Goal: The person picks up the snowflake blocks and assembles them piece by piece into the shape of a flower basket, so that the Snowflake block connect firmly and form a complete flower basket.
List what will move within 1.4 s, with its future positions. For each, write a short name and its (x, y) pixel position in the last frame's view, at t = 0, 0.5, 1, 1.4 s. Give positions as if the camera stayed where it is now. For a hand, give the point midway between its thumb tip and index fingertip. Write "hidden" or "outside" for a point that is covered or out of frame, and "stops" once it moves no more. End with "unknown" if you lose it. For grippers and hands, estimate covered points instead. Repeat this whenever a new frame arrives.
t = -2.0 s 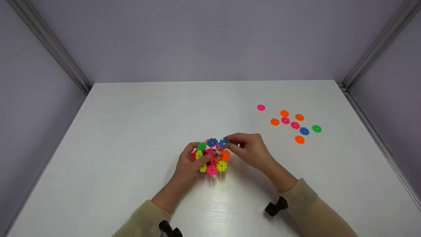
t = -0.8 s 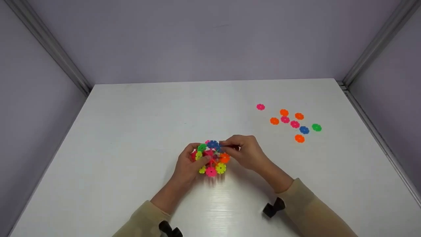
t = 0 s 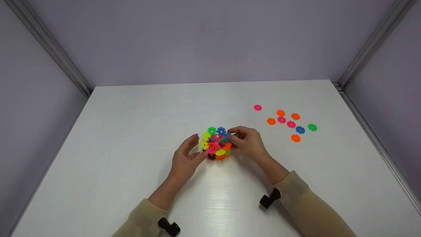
multicolored snowflake block basket: (216, 144) (196, 139) (174, 135) (169, 133)
blue snowflake block: (226, 136) (207, 134) (185, 130) (180, 128)
left hand: (203, 142) (188, 138) (166, 133) (161, 130)
right hand: (228, 134) (208, 135) (187, 132) (185, 128)

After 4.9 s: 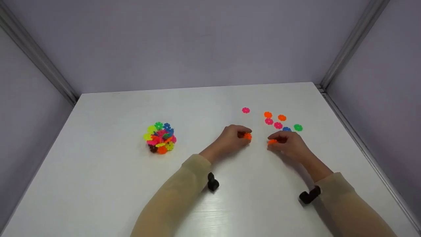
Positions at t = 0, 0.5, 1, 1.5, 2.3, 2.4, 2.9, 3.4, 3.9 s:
orange snowflake block: (247, 137) (217, 147) (209, 154) (211, 156) (211, 159) (211, 157) (211, 156) (211, 158) (207, 154)
orange snowflake block: (272, 142) (233, 145) (220, 150) (219, 154) (218, 156) (219, 154) (220, 152) (219, 155) (214, 150)
left hand: (250, 135) (220, 146) (212, 153) (213, 156) (214, 158) (214, 156) (213, 155) (214, 157) (211, 152)
right hand: (267, 141) (233, 143) (221, 149) (220, 151) (220, 155) (220, 153) (221, 151) (220, 155) (236, 137)

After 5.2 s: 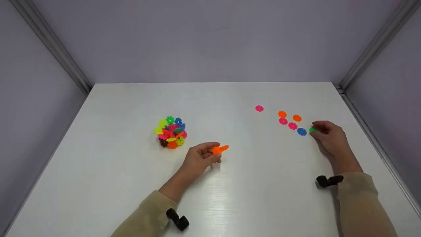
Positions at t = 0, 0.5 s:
green snowflake block: (313, 130) (294, 127)
right hand: (310, 127) (290, 127)

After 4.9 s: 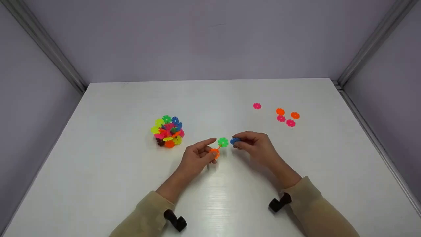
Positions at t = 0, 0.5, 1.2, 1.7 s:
orange snowflake block: (214, 153) (216, 156) (217, 159) (212, 167)
orange snowflake block: (219, 148) (220, 150) (221, 153) (215, 159)
green snowflake block: (223, 142) (224, 144) (225, 147) (219, 154)
blue snowflake block: (235, 140) (232, 142) (231, 145) (225, 150)

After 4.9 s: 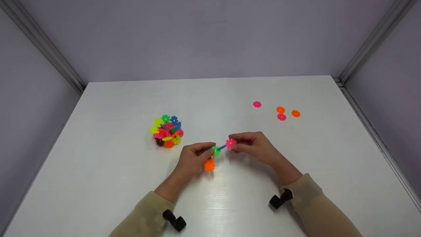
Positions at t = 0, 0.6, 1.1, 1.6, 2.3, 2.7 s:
right hand: (232, 141) (232, 141) (230, 143) (248, 128) (289, 115) (282, 115)

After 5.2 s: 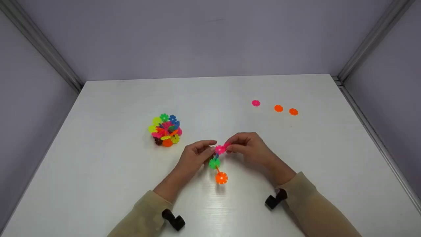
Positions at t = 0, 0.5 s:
right hand: (227, 145) (237, 136)

